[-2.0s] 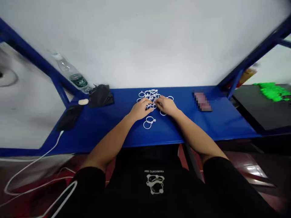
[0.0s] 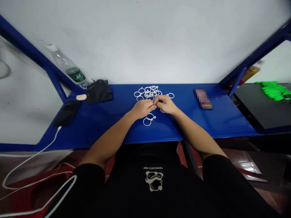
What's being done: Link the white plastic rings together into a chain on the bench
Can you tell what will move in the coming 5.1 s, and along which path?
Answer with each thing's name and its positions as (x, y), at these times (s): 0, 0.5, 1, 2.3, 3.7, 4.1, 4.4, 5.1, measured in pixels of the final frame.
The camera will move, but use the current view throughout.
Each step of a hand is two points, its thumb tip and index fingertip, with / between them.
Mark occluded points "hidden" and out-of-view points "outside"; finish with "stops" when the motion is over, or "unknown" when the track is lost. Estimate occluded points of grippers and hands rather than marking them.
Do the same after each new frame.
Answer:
white plastic ring: (154, 105) (152, 112) (149, 118) stops
white plastic ring: (163, 109) (163, 109) (164, 109) (155, 103) (154, 104) (154, 107) (155, 109) (153, 110)
left hand: (155, 106)/(151, 110) (155, 112)/(147, 113) (157, 115)/(153, 114) (151, 103)/(152, 103) (152, 106)/(150, 107) (153, 106)/(150, 108) (155, 107)/(152, 110) (153, 107)/(157, 107)
right hand: (156, 105)/(155, 106) (169, 98)/(164, 95) (164, 110)/(162, 109) (158, 103)/(155, 105) (156, 104)/(155, 105) (157, 105)/(156, 108) (157, 105)/(155, 109) (160, 101)/(158, 97)

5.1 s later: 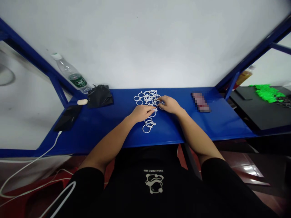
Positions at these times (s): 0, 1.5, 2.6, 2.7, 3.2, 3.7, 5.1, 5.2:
white plastic ring: (161, 104) (152, 108) (152, 111) (153, 112) (155, 119) stops
white plastic ring: hidden hidden hidden hidden (159, 104) (153, 107) stops
left hand: (153, 110)/(156, 110) (151, 107)/(151, 110) (151, 107)/(152, 108) (152, 110)/(155, 108) (157, 118)/(156, 117) (152, 108)/(152, 109) (149, 104)/(150, 104) (149, 104)/(150, 105)
right hand: (159, 105)/(157, 101) (156, 107)/(153, 107) (156, 102)/(154, 98) (159, 100)/(159, 96) (158, 105)/(157, 103) (153, 103)/(152, 105) (152, 107)/(152, 105) (153, 107)/(152, 105)

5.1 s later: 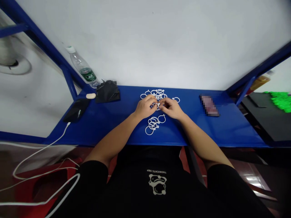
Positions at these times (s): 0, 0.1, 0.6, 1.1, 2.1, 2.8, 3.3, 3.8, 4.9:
white plastic ring: (158, 106) (159, 107) (159, 107) (160, 106) (159, 107) (159, 106) (157, 107) (156, 118) (156, 117)
white plastic ring: (176, 100) (176, 100) (176, 100) (176, 100) (176, 100) (176, 100) (175, 100) (174, 100) (160, 107)
left hand: (155, 103)/(156, 104) (156, 103)/(157, 104) (159, 106)/(158, 106) (159, 105)/(159, 106) (158, 105)/(159, 106) (159, 105)/(158, 107) (160, 108)/(158, 109) (162, 114)/(155, 117) (159, 104)/(159, 107)
right hand: (159, 106)/(158, 105) (160, 106)/(159, 105) (162, 107)/(160, 106) (163, 107)/(160, 106) (159, 106)/(160, 105) (162, 106)/(159, 106) (171, 99)/(168, 94) (173, 100)/(171, 100) (165, 106)/(159, 105)

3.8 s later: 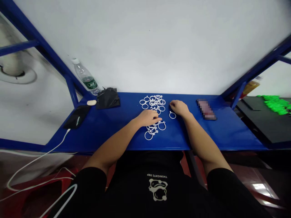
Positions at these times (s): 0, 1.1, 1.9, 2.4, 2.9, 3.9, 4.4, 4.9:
white plastic ring: (172, 105) (159, 112) (157, 116) (158, 119) (158, 119) hidden hidden hidden
white plastic ring: (172, 115) hidden (165, 112) (161, 110) (158, 111) (161, 122) stops
left hand: (161, 119)/(154, 121) (157, 109)/(157, 112) (160, 114)/(159, 113) (159, 111)/(158, 113) (157, 108)/(157, 111) (163, 123)/(161, 123) (161, 115)/(159, 116) (159, 112)/(157, 113)
right hand: (171, 105)/(169, 105) (163, 111)/(158, 110) (165, 110)/(164, 111) (161, 109)/(161, 109) (162, 109)/(155, 108) (163, 110)/(159, 106) (162, 112)/(162, 112) (160, 112)/(157, 111)

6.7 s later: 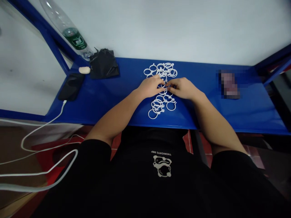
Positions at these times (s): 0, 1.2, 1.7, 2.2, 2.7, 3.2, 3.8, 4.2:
white plastic ring: (162, 84) (165, 83) (166, 82) (165, 79) (168, 81) (173, 80) (162, 87) hidden
left hand: (164, 89)/(163, 86) (166, 90)/(167, 88) (164, 86)/(167, 87) (164, 85)/(165, 85) (168, 83)/(164, 87) (168, 80)/(168, 85) (152, 76)/(152, 75) (153, 79)/(151, 77)
right hand: (168, 88)/(165, 87) (171, 85)/(170, 84) (172, 83)/(167, 82) (176, 81)/(168, 80) (170, 80)/(166, 78) (177, 77)/(172, 77) (169, 83)/(165, 84) (169, 84)/(165, 83)

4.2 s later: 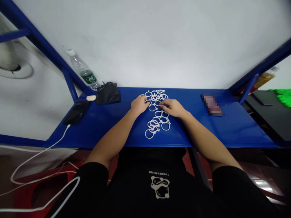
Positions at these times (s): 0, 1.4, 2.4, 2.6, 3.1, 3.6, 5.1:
white plastic ring: (148, 103) (161, 103) (164, 101) (164, 102) (164, 105) (165, 98) (167, 101)
left hand: (149, 103)/(147, 101) (156, 104)/(162, 101) (153, 108)/(160, 107) (154, 107)/(158, 108) (157, 109)/(157, 108) (154, 100)/(157, 98) (155, 105)/(158, 106)
right hand: (162, 106)/(158, 106) (165, 102)/(161, 101) (166, 103)/(162, 103) (166, 104)/(162, 104) (169, 103)/(163, 100) (168, 101)/(164, 98) (168, 98)/(165, 97)

